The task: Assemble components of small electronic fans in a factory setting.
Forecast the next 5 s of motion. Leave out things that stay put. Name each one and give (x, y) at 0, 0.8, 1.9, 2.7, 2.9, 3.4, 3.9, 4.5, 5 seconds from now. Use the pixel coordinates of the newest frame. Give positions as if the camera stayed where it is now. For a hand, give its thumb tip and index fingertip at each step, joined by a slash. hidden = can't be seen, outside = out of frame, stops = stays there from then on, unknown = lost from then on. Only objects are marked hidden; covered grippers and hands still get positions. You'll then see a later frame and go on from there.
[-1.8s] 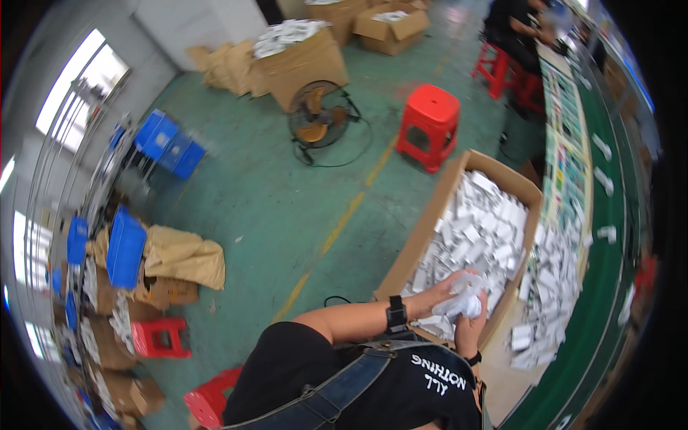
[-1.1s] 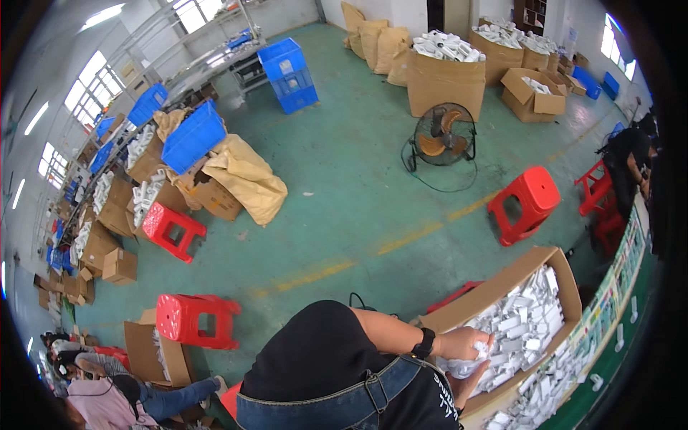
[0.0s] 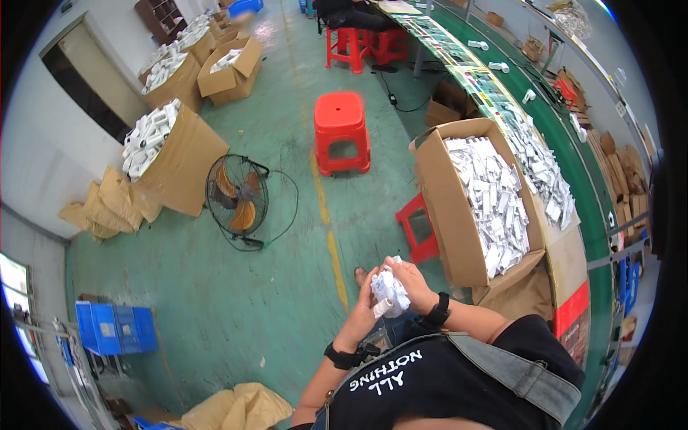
white foam sheet: (390, 290) (377, 108) hidden hidden hidden hidden hidden hidden hidden
white foam sheet: hidden hidden hidden hidden hidden hidden (459, 166) (461, 170) (484, 153)
left hand: (391, 301)/(376, 270) (372, 107)/(376, 107) (424, 96)/(424, 98) (465, 130)/(469, 137) (462, 141)/(464, 145) (465, 152)/(462, 160) (472, 159)/(466, 170) (472, 166)/(466, 169) (477, 151)/(474, 152)
right hand: (389, 260)/(380, 274) (420, 130)/(415, 132) (440, 110)/(439, 116) (450, 145)/(454, 148) (451, 146)/(456, 148) (462, 154)/(470, 152) (471, 158)/(479, 161) (469, 156)/(475, 156) (478, 168)/(487, 171)

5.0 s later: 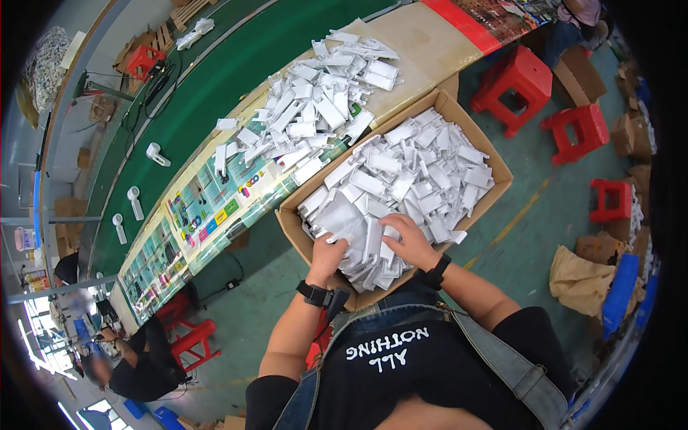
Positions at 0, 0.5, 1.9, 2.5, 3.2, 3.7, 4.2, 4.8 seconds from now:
white foam sheet: (342, 223) (338, 233) (346, 252) (368, 248) (387, 203) (419, 196) (368, 168) (328, 237)
white plastic cover piece: hidden (316, 254) (308, 254) (369, 225) hidden hidden hidden hidden
left hand: (349, 238)/(347, 239) (331, 255)/(330, 258) (315, 273)/(307, 277) (368, 241)/(364, 240) (333, 247)/(335, 235) (382, 259)/(367, 224) (304, 193)/(304, 172) (297, 228)/(317, 210)
right hand: (386, 239)/(384, 223) (388, 232)/(392, 206) (410, 209)/(415, 187) (392, 232)/(374, 205) (413, 219)/(405, 203) (416, 222)/(410, 195) (399, 178)/(398, 151) (365, 283)/(356, 239)

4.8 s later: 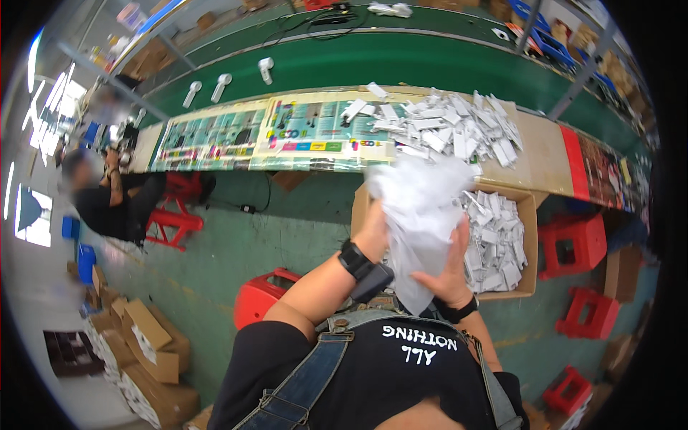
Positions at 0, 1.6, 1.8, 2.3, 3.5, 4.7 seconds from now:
white plastic cover piece: hidden hidden hidden hidden (420, 279) (530, 314)
left hand: (401, 193)/(421, 194) (271, 195)/(272, 195) (317, 246)/(317, 251) (338, 311)/(330, 311) (415, 289)/(415, 286) (515, 337)/(526, 335)
right hand: (417, 268)/(444, 228) (395, 324)/(403, 319) (409, 366)/(413, 363) (374, 402)/(376, 401) (338, 421)/(333, 420) (411, 417)/(412, 414)

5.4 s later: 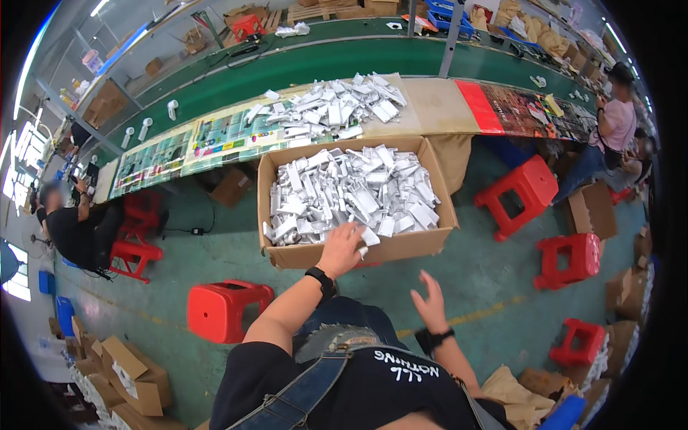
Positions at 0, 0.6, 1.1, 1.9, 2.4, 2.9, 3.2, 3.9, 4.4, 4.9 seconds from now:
bunch of white plastic parts: hidden (345, 201) (350, 196) (298, 91) (255, 107) (245, 117) stops
bunch of white plastic parts: hidden hidden hidden hidden hidden hidden hidden (341, 195) (348, 187) (356, 188)
left hand: (361, 251)/(365, 231) (337, 210)/(316, 186) (349, 185)/(344, 189) (313, 113)/(311, 104) (262, 118)/(255, 111) (240, 116)/(228, 115) (268, 148)/(271, 140) (308, 178)/(287, 178) (320, 174)/(301, 163) (337, 195)/(323, 172)
right hand: (413, 295)/(425, 274) (363, 209)/(386, 182) (357, 206)/(377, 193) (319, 119)/(341, 98) (267, 121)/(283, 107) (284, 107)/(303, 96) (398, 147)/(409, 148) (366, 192)/(386, 169) (362, 197)/(381, 173) (355, 203)/(372, 180)

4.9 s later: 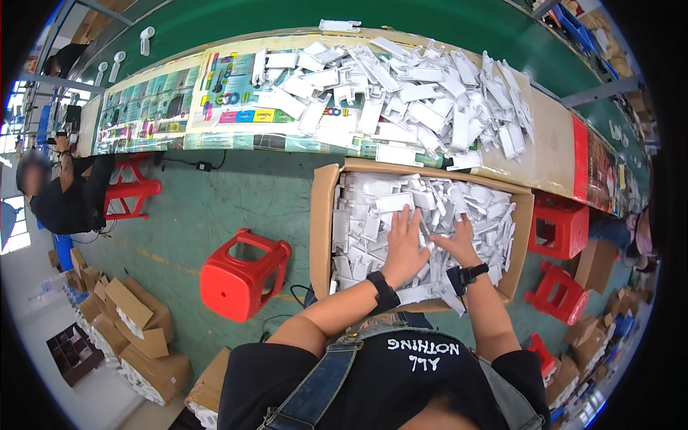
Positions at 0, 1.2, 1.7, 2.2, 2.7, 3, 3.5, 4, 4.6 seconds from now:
bunch of white plastic parts: (436, 217) (455, 205) (433, 117) (311, 66) (299, 64) (291, 68) (313, 82) stops
white plastic cover piece: hidden hidden hidden hidden hidden (231, 47) (282, 30) (316, 38) (339, 34)
left hand: (425, 247)/(416, 211) (448, 235)/(437, 192) (414, 143)/(387, 87) (276, 83)/(263, 61) (258, 80)/(247, 66) (248, 84)/(237, 72) (276, 39)/(275, 25) (316, 49)/(307, 53) (350, 149)/(370, 126)
right hand: (432, 241)/(456, 211) (441, 235)/(462, 204) (412, 145)/(438, 107) (284, 91)/(298, 56) (296, 77)/(302, 59) (304, 81)/(302, 63) (374, 172)/(370, 144) (443, 274)/(469, 263) (429, 307)/(455, 275)

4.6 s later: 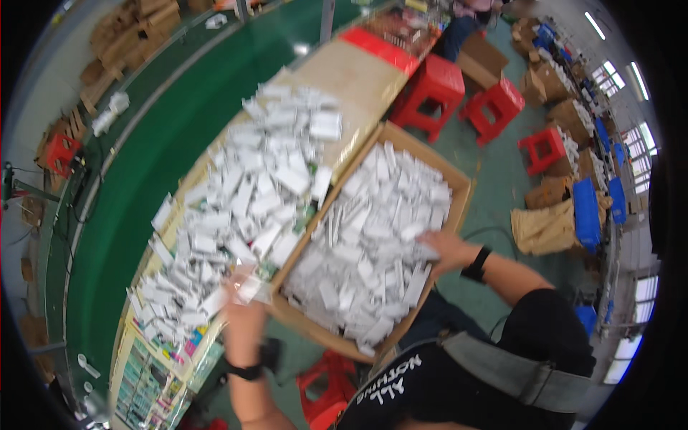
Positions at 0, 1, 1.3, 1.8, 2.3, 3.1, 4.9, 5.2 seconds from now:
bunch of white plastic parts: hidden (379, 249) (365, 250) (361, 244) (344, 150) (315, 99) (326, 88) (326, 88)
left hand: (257, 296)/(247, 268) (411, 268)/(383, 243) (405, 261)/(369, 247) (398, 264)/(369, 243) (399, 182)/(374, 143) (352, 87)/(341, 66) (415, 213)/(402, 200) (414, 230)/(404, 221)
right hand: (434, 274)/(417, 239) (419, 236)/(397, 221) (398, 243)/(378, 229) (398, 253)/(380, 240) (404, 171)/(384, 142) (348, 81)/(339, 74) (377, 57)/(372, 53) (383, 57)/(383, 53)

